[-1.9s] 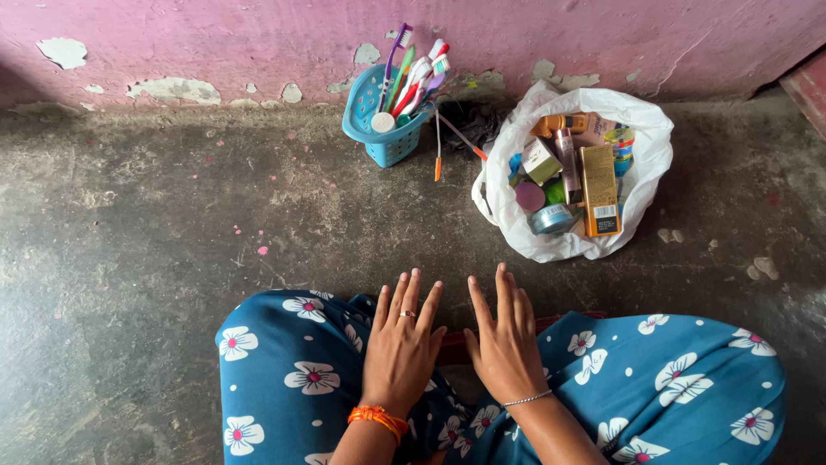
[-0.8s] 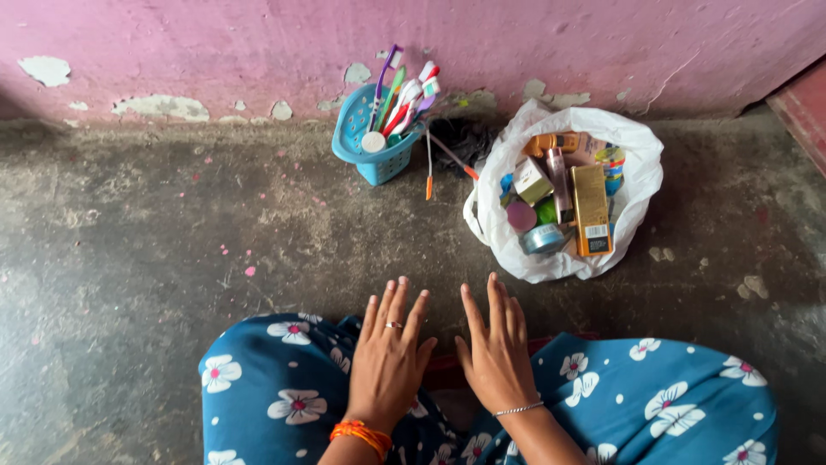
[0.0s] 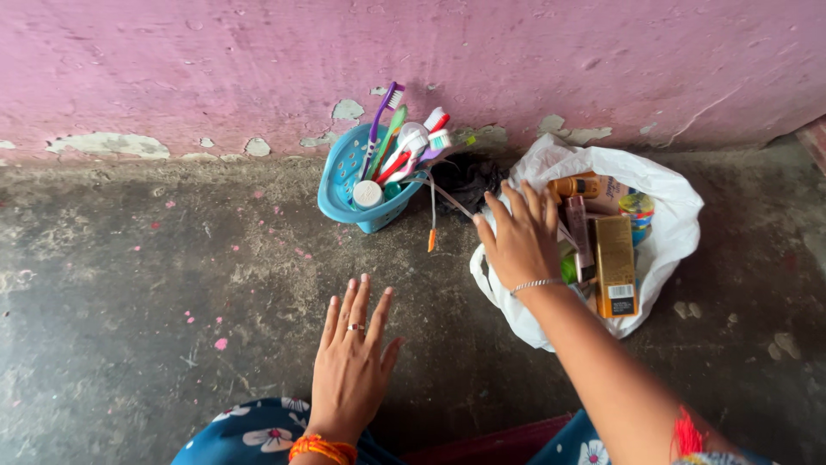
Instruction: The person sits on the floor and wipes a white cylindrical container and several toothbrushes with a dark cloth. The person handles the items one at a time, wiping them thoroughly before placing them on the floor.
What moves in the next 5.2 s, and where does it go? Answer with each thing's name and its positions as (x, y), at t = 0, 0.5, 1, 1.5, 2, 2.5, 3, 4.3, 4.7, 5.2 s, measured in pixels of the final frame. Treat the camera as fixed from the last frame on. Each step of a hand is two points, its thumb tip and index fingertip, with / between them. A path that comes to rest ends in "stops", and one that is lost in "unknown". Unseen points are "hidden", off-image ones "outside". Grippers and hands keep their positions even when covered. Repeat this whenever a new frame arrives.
white cylindrical container: (368, 195) (368, 195) (368, 195) (320, 232) (284, 264) (289, 261) (296, 253) (505, 431) (548, 407) (496, 431)
dark cloth: (467, 185) (467, 185) (467, 185) (453, 197) (470, 187) (488, 331) (445, 374) (443, 398) (445, 376) (425, 389)
blue plastic basket of toothbrushes: (369, 185) (369, 185) (369, 185) (328, 215) (295, 240) (300, 236) stops
left hand: (402, 336)/(386, 286) (405, 333)/(389, 283) (361, 228)/(336, 202) (311, 263)/(290, 250) (252, 327)/(241, 267) (298, 271)/(280, 246) (312, 261)/(282, 259) (522, 461)/(500, 418) (450, 438)/(444, 411) (392, 395)/(373, 375)
right hand: (478, 218)/(489, 193) (479, 206)/(469, 206) (482, 215)/(471, 203) (473, 223)/(471, 208) (497, 208)/(504, 183) (495, 318)/(525, 293) (461, 402)/(474, 337) (496, 449)/(519, 410) (542, 410)/(568, 395) (480, 444)/(504, 406)

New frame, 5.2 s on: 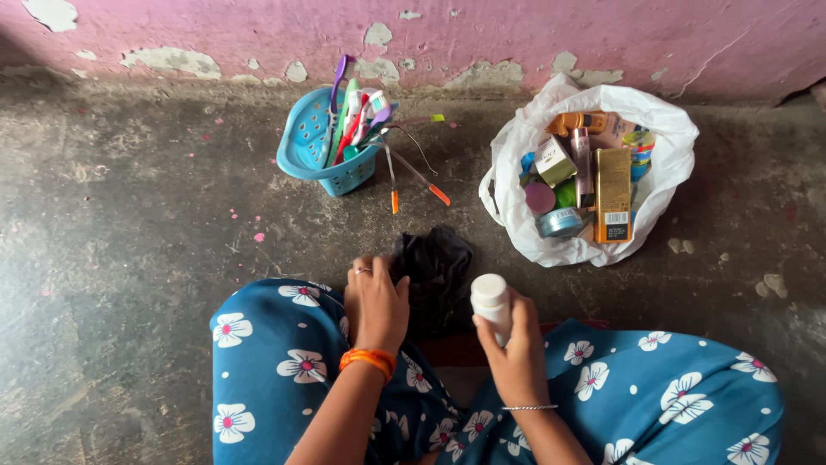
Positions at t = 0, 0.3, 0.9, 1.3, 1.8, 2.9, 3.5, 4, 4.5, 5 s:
white cylindrical container: (492, 307) (474, 317) (471, 311) hidden hidden (486, 306) (464, 320) (499, 299) (523, 306) (492, 303)
dark cloth: (434, 274) (431, 276) (443, 275) (453, 279) (446, 270) (451, 268) (444, 267) (435, 273) (430, 281) (444, 273)
left hand: (405, 275)/(390, 258) (387, 271)/(376, 263) (429, 302)/(424, 295) (451, 320)/(457, 286) (431, 283)/(436, 293) (448, 288)/(445, 279) (446, 291)/(455, 282) (431, 295)/(407, 261) (442, 328)/(443, 320) (420, 265)/(424, 256)
right hand: (477, 316)/(500, 288) (460, 333)/(479, 293) (467, 329)/(482, 289) (473, 342)/(476, 299) (459, 333)/(460, 296) (466, 311)/(491, 284) (455, 330)/(462, 295) (487, 310)/(515, 289) (524, 314)/(555, 296) (489, 313)/(513, 290)

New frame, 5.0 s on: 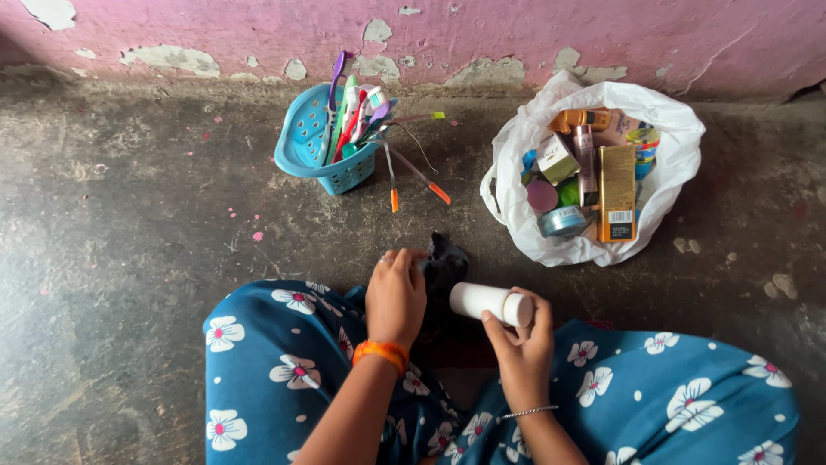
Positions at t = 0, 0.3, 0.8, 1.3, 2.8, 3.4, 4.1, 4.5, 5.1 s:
white cylindrical container: (490, 305) (485, 306) (481, 297) (474, 320) (466, 312) (471, 322) (457, 312) (461, 312) (491, 287)
dark cloth: (441, 274) (449, 267) (435, 266) (436, 297) (417, 295) (398, 299) (402, 297) (406, 297) (452, 318)
left hand: (416, 266)/(421, 256) (442, 255)/(420, 250) (437, 272)/(427, 265) (445, 322)/(461, 299) (400, 280)/(400, 273) (489, 337)/(471, 296) (473, 329)/(428, 270) (471, 333)/(432, 285) (440, 319)/(434, 259)
right hand: (488, 315)/(513, 291) (481, 319)/(505, 290) (497, 309)/(503, 296) (476, 339)/(483, 303) (482, 339)/(491, 305) (478, 343)/(485, 313) (470, 335)/(480, 313) (469, 340)/(481, 320) (501, 317)/(526, 292)

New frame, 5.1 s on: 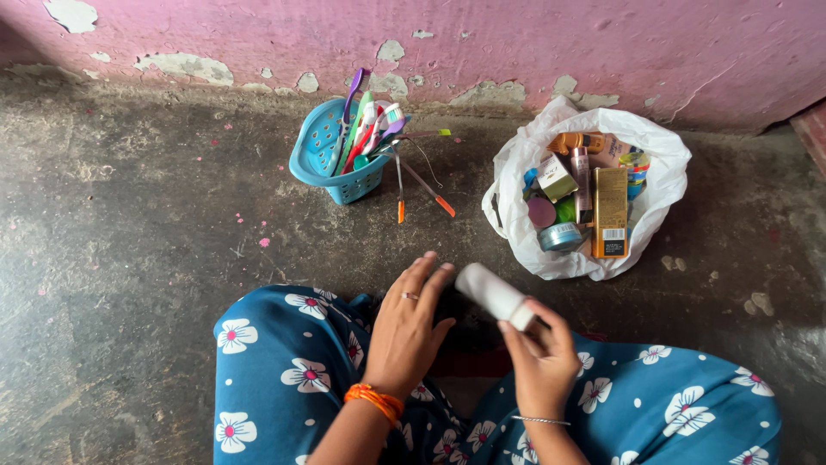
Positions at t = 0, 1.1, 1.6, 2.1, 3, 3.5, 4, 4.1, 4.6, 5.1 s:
white cylindrical container: (496, 296) (389, 266) (400, 273) (407, 271) (419, 296) (453, 307) (450, 300) (451, 301) (470, 316) (467, 301)
dark cloth: (462, 323) (467, 287) (486, 306) (490, 296) (467, 309) (475, 301) (459, 291) (460, 292) (447, 289) (441, 287)
left hand: (450, 324)/(446, 266) (406, 274)/(382, 259) (417, 281)/(392, 264) (427, 289)/(401, 266) (433, 315)/(412, 280) (464, 306)/(444, 288) (432, 301)/(447, 299) (436, 298)/(451, 292) (469, 326)/(459, 298) (470, 348)/(452, 274)
right hand: (506, 324)/(530, 301) (498, 255)/(513, 258) (492, 335)/(495, 335) (489, 288)/(504, 274) (493, 313)/(517, 295) (498, 315)/(507, 313) (475, 349)/(454, 333) (474, 349)/(451, 341) (477, 321)/(479, 305) (466, 336)/(469, 313)

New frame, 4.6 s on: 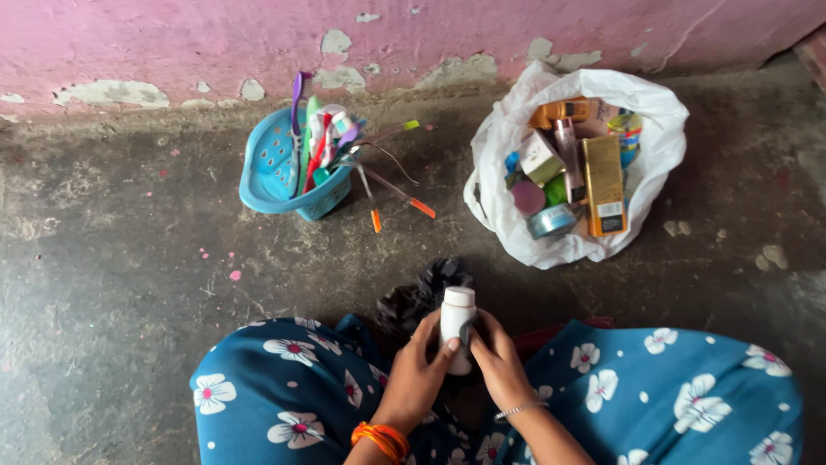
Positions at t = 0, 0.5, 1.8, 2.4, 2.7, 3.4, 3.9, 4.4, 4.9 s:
white cylindrical container: (457, 328) (451, 316) (462, 341) (452, 341) (454, 346) (450, 333) (448, 317) (460, 331) (452, 326)
dark cloth: (432, 297) (425, 296) (440, 301) (449, 296) (447, 295) (446, 292) (459, 302) (438, 296) (440, 302)
left hand: (457, 341)/(444, 309) (460, 364)/(431, 289) (462, 377)/(450, 329) (459, 344)/(446, 316) (448, 334)/(461, 321) (455, 351)/(435, 314) (447, 343)/(424, 304) (464, 363)/(440, 316) (460, 375)/(433, 298)
right hand: (468, 328)/(468, 308) (457, 345)/(460, 317) (490, 325)/(477, 308) (487, 321)/(484, 308) (484, 323)/(472, 312) (488, 320)/(489, 308) (467, 334)/(470, 311) (460, 326)/(467, 307) (456, 356)/(463, 306)

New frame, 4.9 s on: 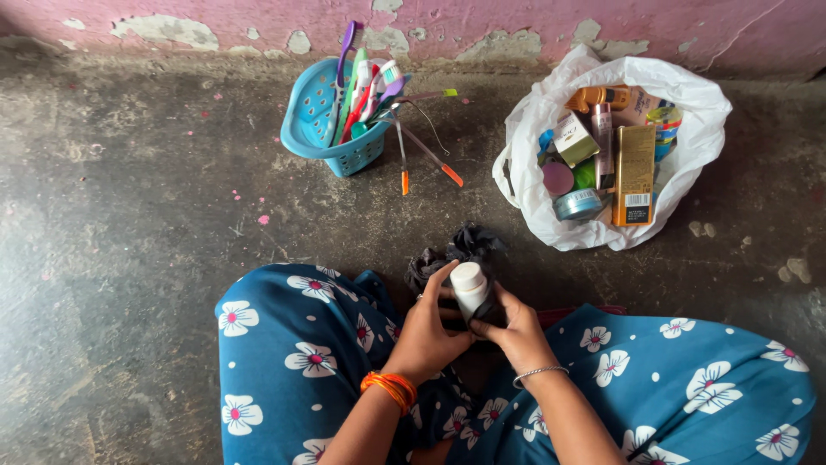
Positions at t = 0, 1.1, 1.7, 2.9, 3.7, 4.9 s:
white cylindrical container: (471, 292) (459, 312) (445, 292) (483, 299) (478, 331) (429, 274)
dark cloth: (460, 271) (464, 270) (477, 280) (456, 267) (456, 269) (474, 280)
left hand: (474, 338)/(455, 264) (473, 330)/(457, 298) (446, 286)/(426, 275) (495, 328)/(467, 290) (491, 352)/(458, 314) (413, 277)/(419, 264)
right hand: (470, 324)/(481, 278) (493, 303)/(483, 295) (513, 294)/(495, 286) (543, 281)/(476, 281) (522, 280)/(476, 270) (508, 324)/(481, 280)

